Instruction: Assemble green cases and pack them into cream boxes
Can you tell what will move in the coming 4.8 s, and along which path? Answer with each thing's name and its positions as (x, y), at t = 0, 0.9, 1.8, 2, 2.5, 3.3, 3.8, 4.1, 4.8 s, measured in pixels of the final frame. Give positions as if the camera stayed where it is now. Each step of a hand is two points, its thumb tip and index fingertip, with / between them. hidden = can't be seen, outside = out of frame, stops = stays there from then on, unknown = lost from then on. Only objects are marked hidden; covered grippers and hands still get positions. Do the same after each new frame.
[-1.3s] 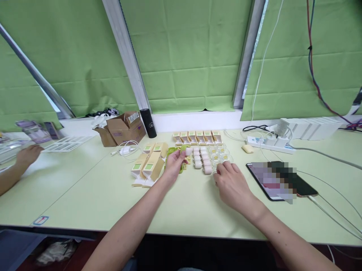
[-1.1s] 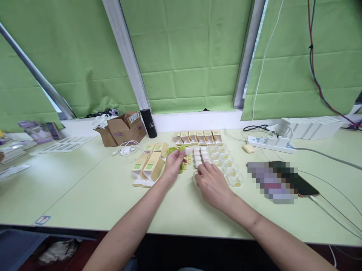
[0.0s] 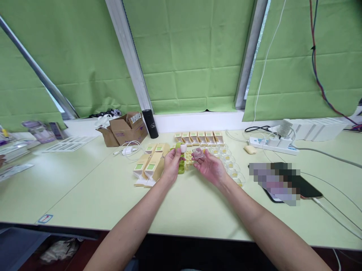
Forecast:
green case lid with white insert: (180, 148) (181, 150) (186, 153) (187, 153) (189, 156) (194, 153) (195, 154) (201, 152) (196, 153)
clear plastic case base: (197, 154) (192, 159) (193, 158) (193, 159) (193, 161) (194, 159) (195, 159) (200, 156) (198, 157)
left hand: (180, 147)/(183, 150) (183, 150)/(185, 152) (190, 154)/(189, 154) (191, 156)/(190, 153) (193, 159)/(192, 154) (195, 160)/(191, 149) (196, 161)/(192, 150) (192, 158)/(190, 148) (197, 161)/(191, 147)
right hand: (204, 149)/(198, 151) (191, 164)/(195, 149) (197, 158)/(197, 153) (194, 160)/(196, 155) (193, 164)/(195, 154) (195, 159)/(198, 148) (197, 156)/(198, 150) (205, 152)/(202, 150) (199, 157)/(205, 144)

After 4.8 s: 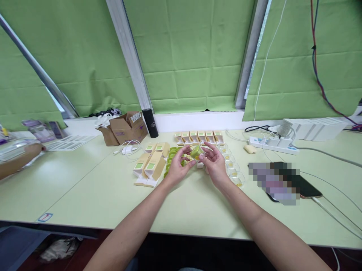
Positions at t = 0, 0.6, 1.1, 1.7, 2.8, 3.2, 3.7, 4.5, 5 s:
green case lid with white insert: (196, 152) (194, 163) (196, 171) stops
clear plastic case base: (199, 157) (194, 167) (196, 177) stops
cream cardboard box: (179, 138) (179, 138) (179, 138) (179, 138) (174, 135) (184, 124) (207, 139) (190, 151) (187, 154)
left hand: (197, 161)/(191, 146) (198, 172)/(198, 159) (198, 182)/(200, 170) (181, 150)/(183, 146) (174, 141)/(176, 136) (183, 154)/(187, 140) (188, 174)/(196, 164) (186, 157)/(185, 148) (193, 161)/(186, 147)
right hand: (199, 156)/(205, 143) (210, 153)/(211, 145) (210, 153)/(211, 146) (210, 154)/(210, 147) (207, 153)/(207, 147) (204, 149)/(205, 145) (207, 147)/(206, 142) (210, 153)/(207, 141) (207, 159)/(204, 147)

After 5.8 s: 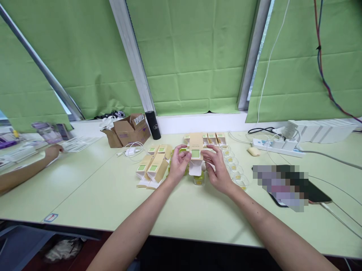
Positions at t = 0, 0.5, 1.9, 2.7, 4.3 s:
left hand: (191, 153)/(187, 148) (196, 161)/(191, 148) (199, 161)/(197, 151) (204, 168)/(199, 147) unknown

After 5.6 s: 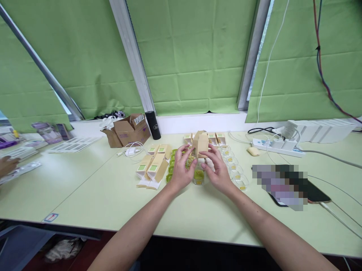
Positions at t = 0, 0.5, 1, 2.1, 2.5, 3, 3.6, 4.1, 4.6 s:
green case lid with white insert: (199, 175) (199, 175) (200, 175) (211, 152) (212, 152) (205, 157) (206, 156) (201, 162) (197, 172)
clear plastic case base: (199, 181) (199, 181) (199, 181) (208, 158) (208, 158) (201, 163) (204, 162) (199, 169) hidden
cream cardboard box: (201, 145) (189, 148) (184, 163) (197, 180) (199, 184) (200, 176) (199, 178) (198, 180) (198, 181)
left hand: (197, 159)/(195, 148) (192, 153)/(183, 144) (185, 169)/(182, 156) (192, 184)/(196, 181) (193, 168)/(196, 164) (195, 164)/(195, 160) (191, 170)/(193, 159) (189, 171)/(193, 157) (188, 171)/(193, 157)
right hand: (202, 163)/(200, 154) (200, 174)/(191, 167) (202, 180)/(201, 176) (210, 156)/(212, 152) (212, 156)/(213, 150) (207, 162)/(205, 154) (207, 159)/(205, 155) (203, 168)/(200, 160) (200, 177)/(197, 173)

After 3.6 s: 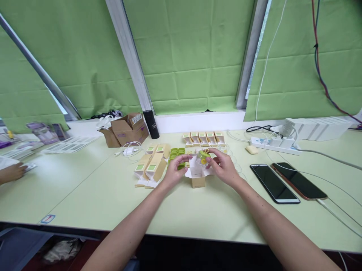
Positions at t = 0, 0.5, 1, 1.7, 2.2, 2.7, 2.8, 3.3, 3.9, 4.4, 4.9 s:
green case lid with white insert: (205, 155) (199, 161) (195, 171) (195, 174) (197, 175) (197, 175) (197, 175) (197, 175) (197, 175) hidden hidden
clear plastic case base: (203, 161) (198, 168) hidden hidden hidden hidden hidden hidden hidden hidden hidden
right hand: (206, 158)/(203, 154) (202, 167)/(199, 159) (199, 176)/(195, 172) (198, 172)/(196, 175) (201, 166)/(197, 170) (210, 162)/(204, 160) (210, 162)/(204, 159) (207, 165)/(203, 157) (204, 169)/(202, 156) (199, 170)/(199, 158) (198, 171)/(201, 155)

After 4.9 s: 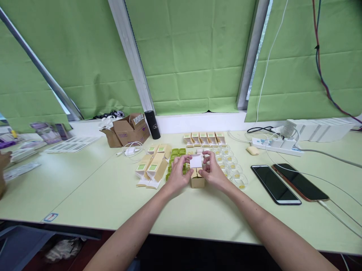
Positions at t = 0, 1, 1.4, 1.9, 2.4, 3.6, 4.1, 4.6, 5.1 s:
left hand: (192, 170)/(192, 160) (191, 170)/(192, 166) (189, 172)/(192, 169) (191, 175)/(192, 172) (191, 176)/(193, 178) (187, 170)/(193, 167) (188, 170)/(194, 165) (188, 170)/(191, 175) (192, 172)/(193, 165)
right hand: (199, 171)/(202, 155) (203, 169)/(201, 160) (204, 171)/(203, 170) (205, 176)/(204, 175) (206, 178)/(203, 178) (207, 179)/(203, 170) (203, 179)/(201, 169) (211, 172)/(203, 165) (212, 165)/(208, 159)

